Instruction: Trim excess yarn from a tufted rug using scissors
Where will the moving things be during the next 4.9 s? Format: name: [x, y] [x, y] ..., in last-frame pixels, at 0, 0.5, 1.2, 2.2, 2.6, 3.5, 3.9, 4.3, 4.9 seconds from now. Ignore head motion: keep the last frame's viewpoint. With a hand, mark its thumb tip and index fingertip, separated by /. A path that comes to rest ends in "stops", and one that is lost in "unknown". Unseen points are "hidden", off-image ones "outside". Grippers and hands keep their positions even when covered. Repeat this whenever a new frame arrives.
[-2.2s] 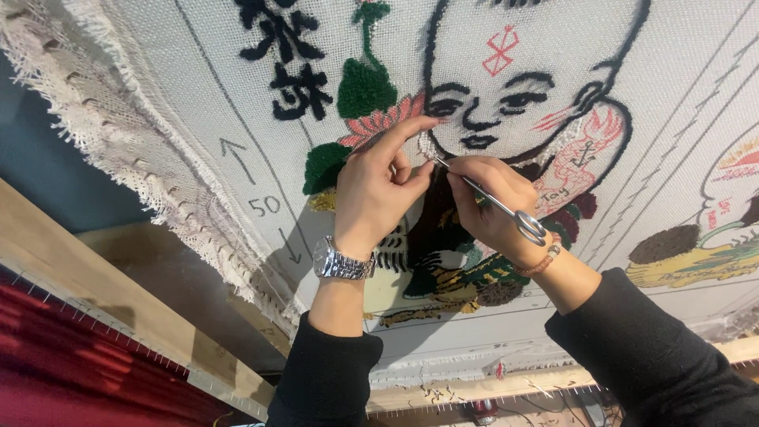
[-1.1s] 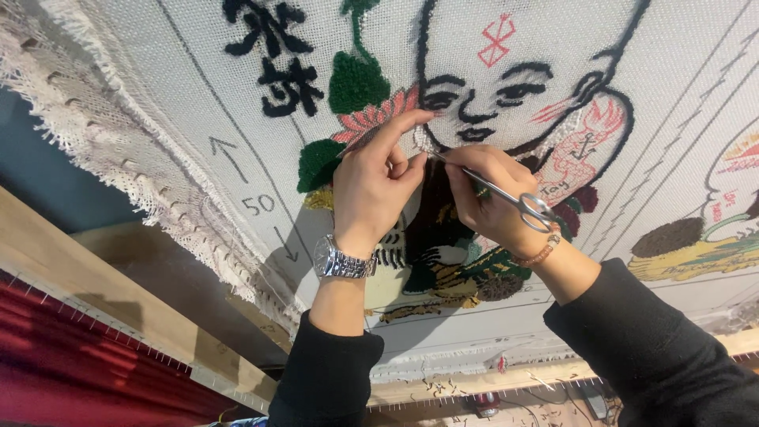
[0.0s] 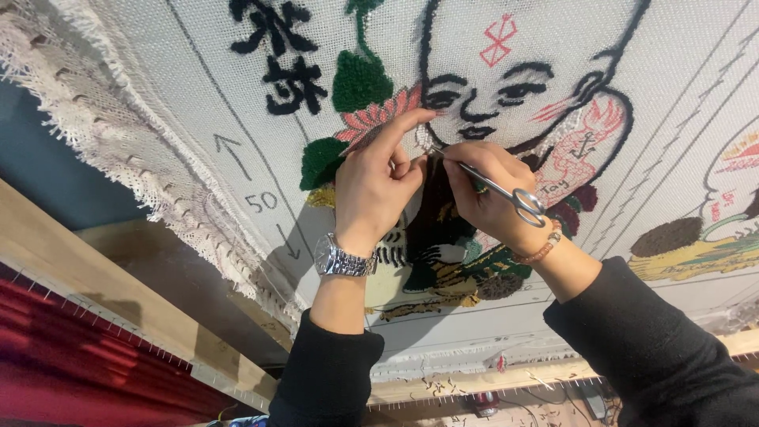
small silver scissors: [496, 189] [506, 206] [538, 226] [520, 206] [514, 203] [516, 206] [511, 201] stops
left hand: [421, 161]/[430, 111] [423, 161]/[430, 112] [424, 166]/[435, 139] [449, 167]/[458, 139] [450, 169]/[459, 139] [448, 163]/[456, 137] stops
right hand: [445, 161]/[442, 151] [456, 177]/[453, 172] [490, 199]/[486, 192] [480, 183]/[478, 172] [476, 181]/[474, 168] [468, 180]/[468, 170] [471, 173]/[470, 165] stops

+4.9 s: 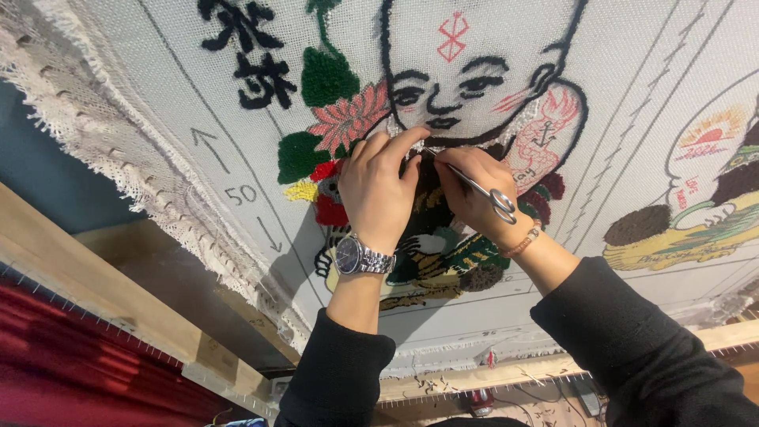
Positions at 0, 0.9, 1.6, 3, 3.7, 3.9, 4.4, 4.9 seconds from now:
small silver scissors: [478, 189] [479, 188] [491, 182] [498, 165] [496, 163] [500, 159] [525, 139] [523, 136]
left hand: [415, 158]/[423, 131] [414, 161]/[420, 132] [417, 153]/[424, 136] [411, 147]/[422, 137] [412, 154]/[420, 146] [418, 164]/[411, 159] [427, 158]/[424, 153] [423, 176]/[420, 175]
right hand: [437, 162]/[434, 154] [435, 162]/[435, 154] [443, 158]/[441, 149] [443, 150]/[437, 147] [441, 152]/[436, 149] [440, 155]/[437, 148] [475, 132]/[470, 135] [476, 129]/[471, 132]

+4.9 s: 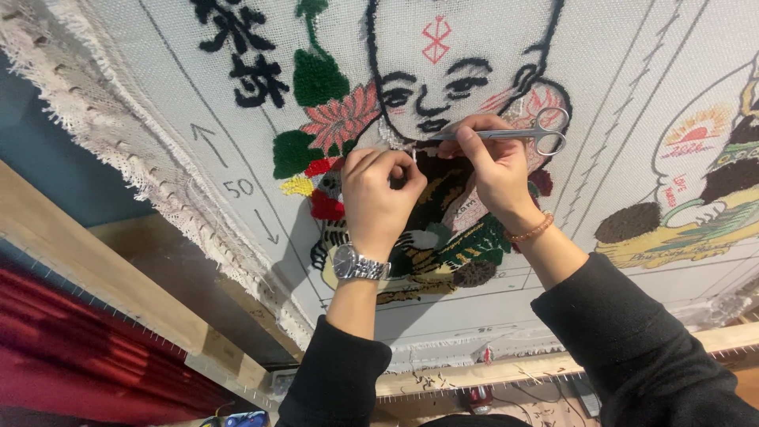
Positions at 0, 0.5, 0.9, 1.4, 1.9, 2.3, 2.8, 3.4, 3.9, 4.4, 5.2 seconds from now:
small silver scissors: [506, 134] [508, 135] [505, 134] [498, 157] [479, 165] [475, 163] [473, 166] [480, 166] [477, 165] [481, 166] [491, 153]
left hand: [412, 171]/[409, 170] [426, 155]/[409, 156] [420, 182]/[411, 165] [403, 154]/[412, 130] [400, 149]/[410, 132] [400, 151]/[409, 132] [399, 151]/[409, 134] [401, 154]/[407, 135] [404, 159]/[409, 138] [404, 158]/[407, 140] [409, 159]/[403, 158]
right hand: [463, 127]/[458, 130] [462, 129]/[457, 133] [460, 130]/[457, 132] [446, 143]/[443, 141] [430, 146]/[426, 143] [425, 146]/[421, 144] [426, 146]/[423, 145] [433, 148]/[429, 145] [428, 145]/[423, 145] [433, 151]/[429, 147] [434, 146]/[430, 145]

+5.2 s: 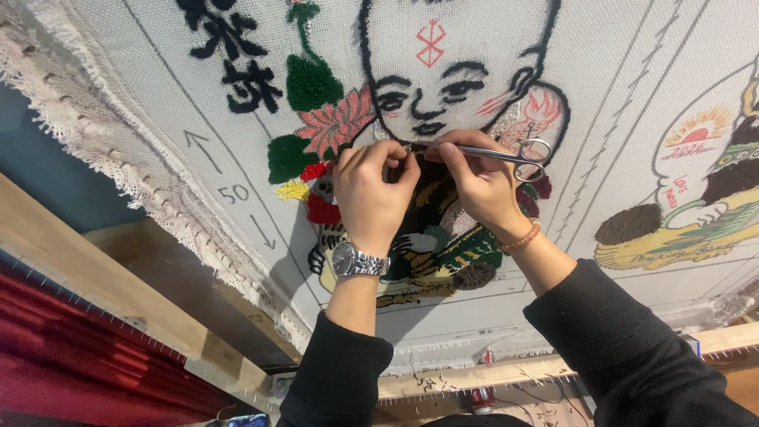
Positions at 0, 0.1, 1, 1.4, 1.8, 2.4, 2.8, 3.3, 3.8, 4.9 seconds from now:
small silver scissors: [493, 153] [494, 153] [500, 146] [502, 144] [483, 159] [479, 160] [476, 161] [477, 162] [479, 164] [500, 148]
left hand: [410, 160]/[404, 159] [408, 159]/[403, 155] [406, 170]/[405, 170] [405, 167]/[406, 142] [402, 157]/[403, 132] [399, 157]/[401, 133] [399, 157]/[403, 131] [399, 157]/[402, 134] [402, 155]/[404, 132] [408, 152]/[405, 151]
right hand: [435, 146]/[431, 145] [436, 145]/[432, 145] [452, 134]/[445, 135] [456, 135]/[449, 136] [429, 144]/[423, 142] [431, 141]/[425, 139] [427, 143]/[421, 139] [429, 143]/[424, 141] [429, 147]/[423, 145] [440, 138]/[435, 137]

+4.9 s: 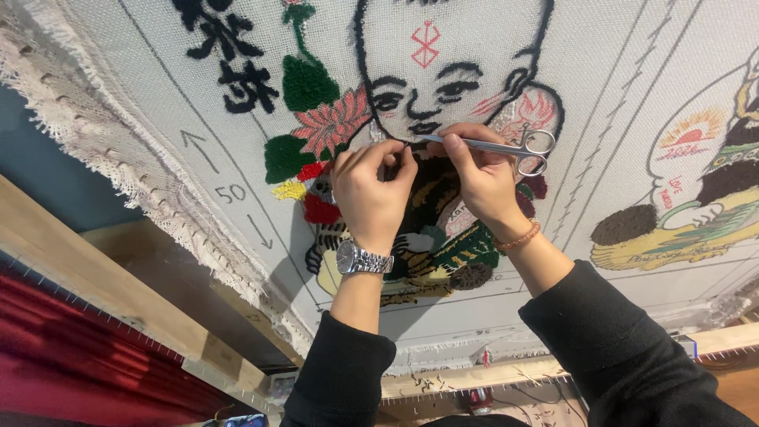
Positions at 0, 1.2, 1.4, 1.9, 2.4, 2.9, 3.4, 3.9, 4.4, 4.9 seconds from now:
small silver scissors: [496, 147] [496, 144] [498, 143] [494, 144] [475, 158] stops
left hand: [405, 151]/[402, 150] [412, 175]/[401, 165] [406, 158]/[401, 157] [404, 174]/[401, 162] [394, 161]/[399, 130] [393, 152]/[401, 128] stops
right hand: [437, 137]/[432, 136] [448, 130]/[442, 131] [449, 131]/[441, 131] [448, 132]/[442, 132] [421, 144]/[419, 140] [424, 143]/[419, 143] [426, 144]/[421, 144] [419, 144]/[416, 143] stops

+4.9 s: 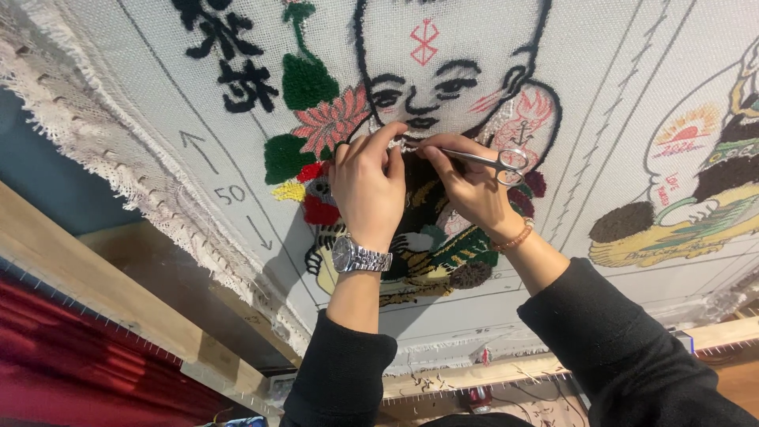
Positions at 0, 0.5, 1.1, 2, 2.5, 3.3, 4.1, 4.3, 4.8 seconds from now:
small silver scissors: [476, 159] [479, 157] [477, 157] [482, 155] [495, 142] [500, 138] [475, 153] stops
left hand: [395, 149]/[403, 129] [395, 149]/[403, 128] [397, 149]/[403, 129] [398, 151]/[404, 133] [408, 156]/[401, 153] [407, 176]/[402, 174] [401, 160]/[403, 134] stops
right hand: [418, 145]/[416, 142] [427, 142]/[421, 140] [425, 142]/[419, 140] [427, 141]/[423, 140] [440, 137]/[434, 139] [448, 132]/[442, 133] [421, 140]/[416, 140] stops

